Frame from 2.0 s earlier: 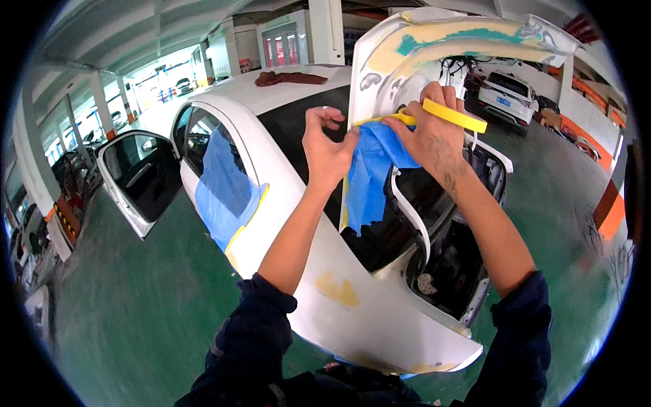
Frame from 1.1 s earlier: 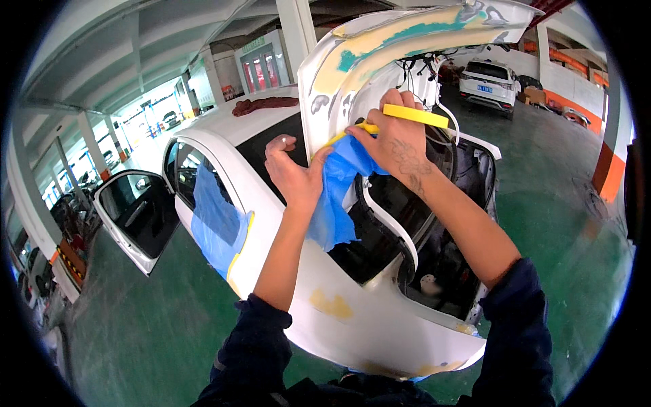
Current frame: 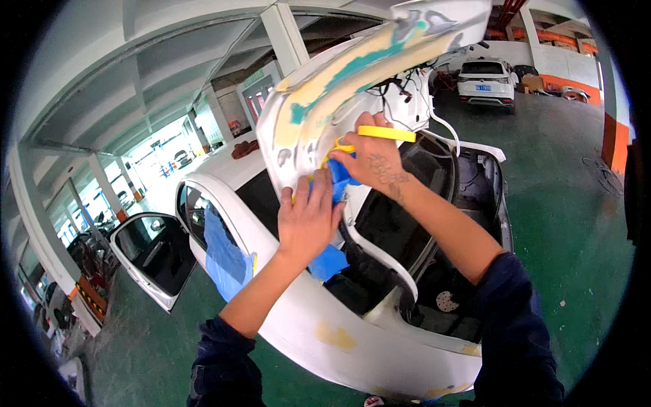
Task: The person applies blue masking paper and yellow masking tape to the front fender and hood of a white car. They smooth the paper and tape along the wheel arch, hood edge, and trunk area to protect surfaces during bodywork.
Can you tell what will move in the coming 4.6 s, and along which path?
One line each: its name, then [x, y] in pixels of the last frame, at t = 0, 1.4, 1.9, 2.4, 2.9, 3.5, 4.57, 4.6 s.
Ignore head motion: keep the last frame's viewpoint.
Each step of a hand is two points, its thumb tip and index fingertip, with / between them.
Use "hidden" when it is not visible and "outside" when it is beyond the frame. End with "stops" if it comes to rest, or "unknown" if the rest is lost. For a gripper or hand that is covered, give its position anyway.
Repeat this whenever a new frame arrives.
yellow masking tape roll: [387, 133] [362, 109] [358, 111] [395, 102] [370, 92] [366, 93] stops
blue masking film roll: [344, 171] [335, 144] [338, 142] [368, 121] [351, 119] [342, 114] [356, 122] [353, 123]
blue masking film sheet with yellow edge: [334, 219] [299, 214] [306, 213] [320, 197] [318, 197] [318, 198] [314, 199] [312, 202]
left hand: [339, 206]/[327, 171] [344, 187]/[317, 148] [336, 170]/[311, 130] [344, 159]/[316, 134] [360, 143]/[324, 117] [348, 120]/[339, 119] [336, 135]/[321, 116] [336, 130]/[322, 111]
right hand: [335, 159]/[346, 146] [328, 121]/[340, 111] [333, 126]/[340, 110] [362, 107]/[369, 99] [338, 93]/[339, 84] stops

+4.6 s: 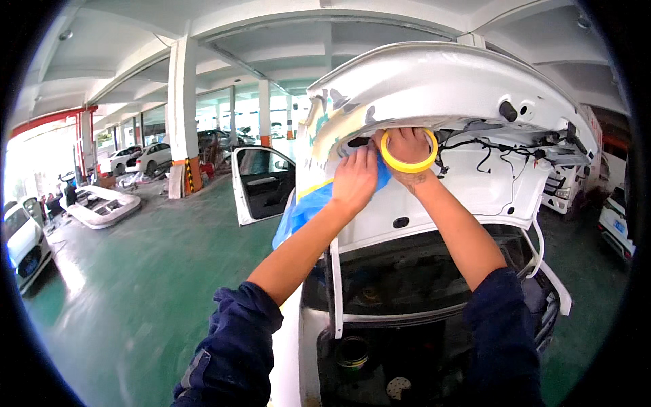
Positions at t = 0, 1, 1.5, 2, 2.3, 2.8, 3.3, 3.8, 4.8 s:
yellow masking tape roll: [409, 149] [538, 136] [528, 118] [530, 130] [548, 150] [533, 80] [535, 50] [521, 57] [443, 8]
blue masking film roll: [382, 169] [432, 133] [435, 136] [435, 138] [449, 144] [448, 119] [473, 95] [465, 110] [424, 102]
blue masking film sheet with yellow edge: [313, 202] [331, 197] [325, 201] [329, 197] [329, 198] [395, 168] [414, 167] [413, 179] [377, 116]
left hand: [372, 168]/[369, 148] [384, 177]/[380, 169] [399, 153]/[393, 151] [399, 139]/[397, 137] [399, 126]/[400, 129] [403, 137]/[375, 133] [401, 88]/[355, 41] [418, 51]/[395, 37] [312, 24]/[312, 15]
right hand: [378, 139]/[381, 130] [450, 94]/[453, 73] [445, 108]/[447, 81] [444, 107]/[453, 91] [463, 119]/[479, 103] [448, 85]/[468, 55] [455, 26]/[469, 10] [467, 50]/[484, 40] [436, 20]/outside

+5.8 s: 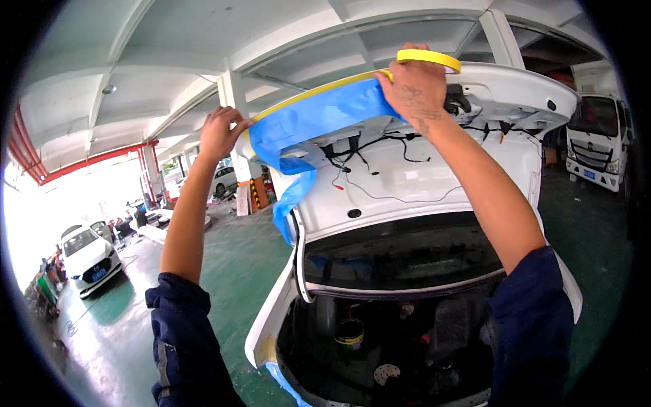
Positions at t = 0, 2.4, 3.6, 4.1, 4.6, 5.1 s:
yellow masking tape roll: [429, 61] hidden [589, 95] [586, 89] [602, 105] [601, 109]
blue masking film roll: [390, 100] hidden [556, 107] [553, 106] [573, 115] [577, 120]
blue masking film sheet with yellow edge: [310, 117] [403, 62] [476, 91] [479, 88] [512, 93] [542, 102]
left hand: [252, 123]/[239, 124] [241, 95]/[238, 90] [329, 79]/[315, 79] [423, 57]/[410, 53] [487, 59]/[475, 53] [542, 75]/[531, 68]
right hand: [381, 75]/[401, 68] [545, 72]/[548, 65] [554, 83]/[562, 87] [549, 80]/[558, 82] [568, 93]/[576, 92] [574, 102]/[580, 102]

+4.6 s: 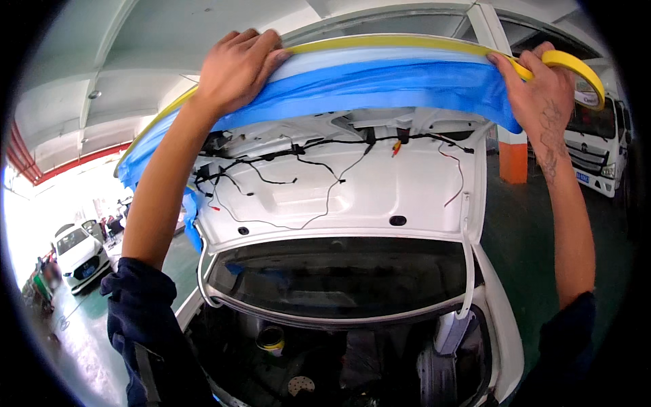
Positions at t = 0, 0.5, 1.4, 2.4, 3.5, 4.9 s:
yellow masking tape roll: [574, 78] [575, 90] [555, 101] [528, 97] [490, 90] [481, 131]
blue masking film roll: [509, 104] [520, 112] [510, 109] [492, 121] [475, 123] [455, 149]
blue masking film sheet with yellow edge: [341, 86] [413, 87] [439, 89] [461, 93] [475, 109] [406, 100]
left hand: [283, 52]/[273, 48] [417, 39]/[397, 34] [435, 59]/[419, 42] [473, 56]/[452, 49] [493, 104]/[487, 76] [460, 117]/[456, 101]
right hand: [492, 63]/[517, 62] [511, 79]/[528, 80] [503, 92]/[519, 94] [492, 87]/[489, 95] [473, 96]/[465, 106] [456, 126]/[457, 138]

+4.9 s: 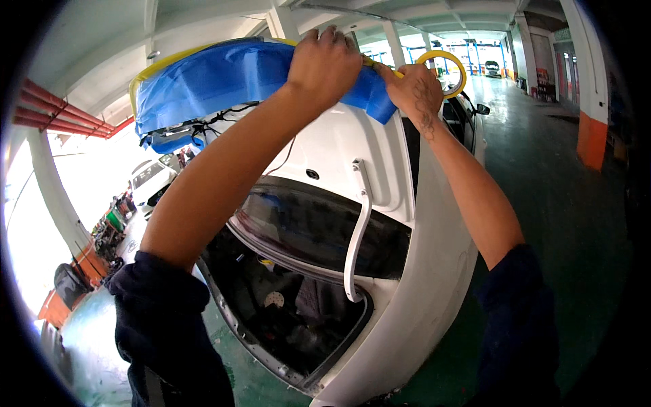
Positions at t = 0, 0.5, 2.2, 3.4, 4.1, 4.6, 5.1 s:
yellow masking tape roll: [441, 74] [444, 76] [453, 129] [441, 184] [444, 237] [444, 252] [447, 250]
blue masking film roll: [382, 100] [385, 99] [390, 138] [389, 188] [401, 230] [400, 246] [407, 255]
blue masking film sheet with yellow edge: [229, 79] [213, 72] [382, 128] [372, 105] [352, 86] [307, 77] [281, 72]
left hand: [344, 62]/[342, 40] [361, 58]/[360, 52] unknown
right hand: [377, 70]/[397, 84] [379, 69]/[396, 83] [401, 111]/[411, 122] [404, 169]/[409, 187] [414, 212]/[416, 230] [413, 234]/[414, 249] [422, 234]/[423, 240]

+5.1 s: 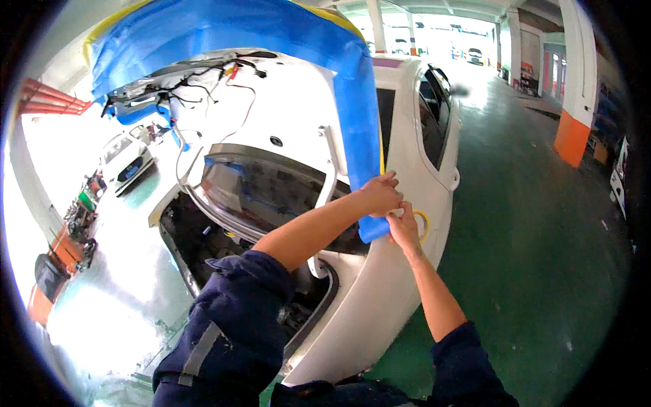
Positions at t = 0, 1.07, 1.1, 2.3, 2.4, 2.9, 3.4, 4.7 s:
yellow masking tape roll: [417, 226] hidden hidden [410, 338] [417, 350] [413, 365] [407, 362] [405, 355]
blue masking film roll: [374, 229] [391, 227] [393, 226] [366, 353] [373, 362] [372, 378] stops
blue masking film sheet with yellow edge: [244, 28] [337, 53] [342, 52] [342, 65] [342, 65] [352, 81] [354, 80] [333, 53]
left hand: [388, 210]/[389, 207] [392, 207]/[392, 206] [393, 207]/[393, 206] [396, 213]/[419, 183] [400, 205]/[420, 177] [376, 203]/[381, 196] [377, 198]/[382, 185] [348, 179]/[342, 181]
right hand: [391, 208]/[392, 214] [402, 206]/[400, 208] [403, 206]/[401, 208] [378, 350]/[383, 348] [386, 359]/[390, 358] [386, 373]/[390, 371] [382, 371]/[385, 370] [385, 366]/[386, 363]

